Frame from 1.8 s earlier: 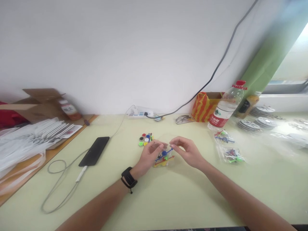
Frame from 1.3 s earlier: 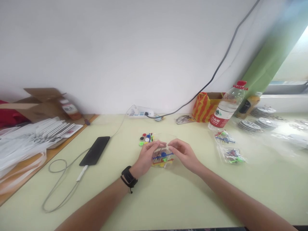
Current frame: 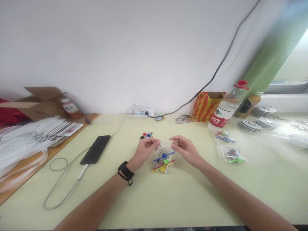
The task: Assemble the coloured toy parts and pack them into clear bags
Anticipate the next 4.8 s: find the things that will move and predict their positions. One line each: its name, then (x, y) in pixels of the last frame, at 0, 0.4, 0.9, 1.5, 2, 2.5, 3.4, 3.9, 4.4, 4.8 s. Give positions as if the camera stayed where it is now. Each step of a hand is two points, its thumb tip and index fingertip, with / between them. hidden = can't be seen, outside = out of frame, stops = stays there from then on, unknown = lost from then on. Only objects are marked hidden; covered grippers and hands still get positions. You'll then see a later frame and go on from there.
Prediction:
left hand: (160, 143)/(161, 143) (162, 145)/(163, 146) (162, 147)/(162, 148) (158, 145)/(160, 143) (160, 146)/(160, 143) (158, 145)/(158, 143) (160, 146)/(161, 143) (166, 153)/(166, 154) (164, 152)/(162, 155) (164, 150)/(161, 155)
right hand: (172, 146)/(170, 142) (170, 147)/(170, 150) (171, 149)/(170, 150) (173, 145)/(170, 143) (171, 146)/(169, 143) (174, 146)/(171, 145) (172, 146)/(170, 143) (167, 153)/(166, 156) (172, 152)/(181, 158) (170, 152)/(169, 156)

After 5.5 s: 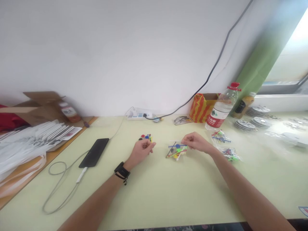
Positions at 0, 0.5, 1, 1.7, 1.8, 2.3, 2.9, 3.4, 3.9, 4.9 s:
clear bag of coloured toy parts: (177, 151) (201, 136) stops
empty clear bag: hidden hidden hidden hidden hidden (170, 130) (160, 135) (162, 134) (160, 140) hidden
blue disc: (147, 137) (147, 137) (159, 146) (175, 159) stops
black disc: (140, 139) hidden hidden hidden (169, 153) stops
left hand: (157, 145)/(152, 151) (151, 140)/(149, 147) (154, 142)/(152, 135) (177, 168)/(181, 153) (172, 157)/(175, 145) (158, 138)/(152, 130) (156, 137)/(154, 135) (153, 136)/(150, 132) (139, 126)/(150, 129) (148, 133)/(147, 135)
right hand: (181, 143)/(183, 147) (188, 142)/(188, 143) (175, 148)/(172, 140) (173, 132)/(171, 126) (173, 132)/(170, 127) (176, 128)/(178, 125) (171, 136)/(173, 127) (173, 135)/(173, 131) (173, 135)/(170, 131) (174, 132)/(173, 132)

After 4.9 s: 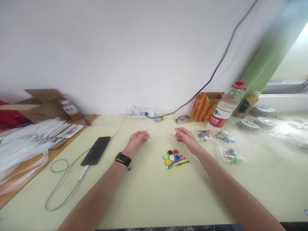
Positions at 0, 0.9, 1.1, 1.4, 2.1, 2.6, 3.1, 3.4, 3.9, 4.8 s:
blue disc: (177, 157) (178, 157) (176, 151) (176, 149) (170, 149) stops
red disc: (176, 151) (176, 152) (176, 147) (176, 146) hidden hidden (173, 144) stops
green disc: (166, 156) (165, 153) (161, 146) (160, 146) stops
black disc: (170, 152) (170, 152) (170, 146) (170, 144) (169, 141) stops
white disc: (172, 157) (173, 155) (171, 150) (170, 148) (168, 147) (167, 147) (166, 144) stops
yellow disc: (168, 162) (168, 157) (166, 148) (166, 147) (164, 145) (164, 144) (163, 143) stops
blue arrow: (178, 161) (173, 154) (172, 153) (170, 151) (170, 149) (169, 148) (167, 146) (169, 147) (173, 147) (170, 149)
left hand: (150, 131)/(148, 134) (171, 163)/(173, 149) (167, 152)/(167, 146) (165, 148)/(166, 148) (166, 150)/(166, 150) (165, 149)/(166, 150) (167, 150)/(169, 147) (165, 150)/(168, 143) (169, 155)/(174, 149) (165, 145)/(168, 141)
right hand: (176, 131)/(175, 131) (178, 165)/(170, 147) (173, 156)/(171, 145) (173, 152)/(172, 148) (172, 152)/(171, 150) (173, 149)/(171, 148) (176, 145)/(173, 145) (178, 145)/(174, 145) (177, 147)/(175, 147) (173, 146)/(175, 151)

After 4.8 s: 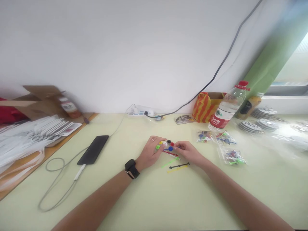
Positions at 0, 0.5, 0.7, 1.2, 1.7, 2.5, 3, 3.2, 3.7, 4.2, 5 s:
blue disc: (171, 149) (168, 149) (166, 144) (166, 145) (165, 145) (165, 144) (168, 147) (169, 146) hidden hidden (188, 145)
green disc: (158, 147) (161, 153) (161, 153) (161, 153) (161, 153) (161, 153) (161, 153) (161, 153) (161, 153) (157, 144) hidden
blue arrow: (170, 150) (168, 151) (169, 148) (167, 146) (168, 145) (166, 145) (169, 147) (170, 146) (187, 141) (188, 145) (188, 145)
left hand: (165, 145)/(168, 142) (168, 148)/(170, 146) (166, 147)/(167, 144) (165, 145)/(166, 142) (165, 144)/(166, 143) (164, 144)/(165, 142) (167, 150)/(168, 146) (168, 151)/(169, 146) (163, 150)/(163, 148) (163, 147)/(164, 146) (166, 154)/(167, 157)
right hand: (173, 147)/(175, 151) (172, 146)/(171, 148) (174, 145)/(172, 139) (175, 144)/(180, 157) (171, 149)/(170, 149) (174, 145)/(180, 156) (170, 150)/(171, 153) (171, 151)/(170, 149) (189, 144)/(192, 147) (188, 143)/(191, 147) (190, 140)/(192, 152)

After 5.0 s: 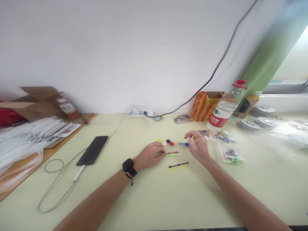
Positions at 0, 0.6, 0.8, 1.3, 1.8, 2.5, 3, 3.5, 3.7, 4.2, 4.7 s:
red disc: (172, 144) (172, 144) (172, 144) (172, 144) (172, 144) (172, 142) (171, 140) (171, 151) (171, 157) stops
red arrow: (170, 153) (168, 146) (169, 148) (176, 156) (176, 156) (176, 156) (176, 156) (173, 154) (173, 153) (171, 151) (171, 155)
black arrow: (179, 165) (170, 159) (174, 151) (178, 152) (178, 146) hidden hidden (174, 138) stops
yellow arrow: (176, 169) (170, 161) (172, 159) (177, 154) (175, 148) hidden hidden (170, 146) (170, 145) hidden hidden
green arrow: (171, 155) (170, 154) (168, 151) (175, 152) (172, 147) (167, 146) stops
left hand: (165, 154)/(166, 156) (162, 146)/(164, 148) (161, 144)/(163, 146) (169, 153)/(170, 155) (169, 154)/(169, 157) (168, 153)/(169, 157) (169, 153)/(169, 157) (164, 147)/(165, 149) (162, 144)/(163, 147) (168, 153)/(170, 152) (167, 158)/(173, 159)
right hand: (189, 140)/(191, 151) (171, 161)/(175, 150) (172, 150)/(175, 145) (188, 142)/(180, 134) (190, 138)/(183, 135) (177, 144)/(171, 143) (175, 144)/(169, 143) (177, 145)/(172, 147) (174, 155)/(171, 158) (175, 155)/(174, 153) (173, 157)/(173, 153)

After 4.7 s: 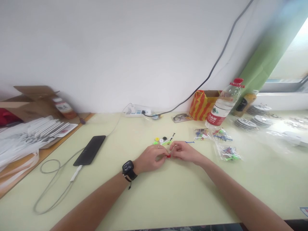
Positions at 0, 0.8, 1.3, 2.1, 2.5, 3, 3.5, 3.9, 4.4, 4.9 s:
white disc: (161, 141) (161, 141) (161, 141) (161, 141) (161, 141) (161, 141) (161, 141) (157, 135) (156, 131) (155, 122)
white arrow: hidden hidden hidden hidden hidden hidden (165, 142) (166, 141) (166, 140) (164, 122)
left hand: (165, 157)/(171, 158) (161, 146)/(165, 144) (159, 143)/(162, 142) (156, 142)/(160, 138) (158, 144)/(162, 138) (165, 140)/(168, 140) (160, 135)/(161, 134) (160, 137)/(159, 136) (159, 134)/(157, 134) (158, 126)/(158, 124)
right hand: (171, 156)/(171, 152) (175, 152)/(175, 147) (176, 153)/(174, 164) (193, 124)/(187, 119) (189, 112)/(188, 105) (194, 115)/(192, 113) (170, 134)/(171, 132) (171, 132)/(173, 136) (170, 141)/(167, 143) (170, 125)/(171, 125)

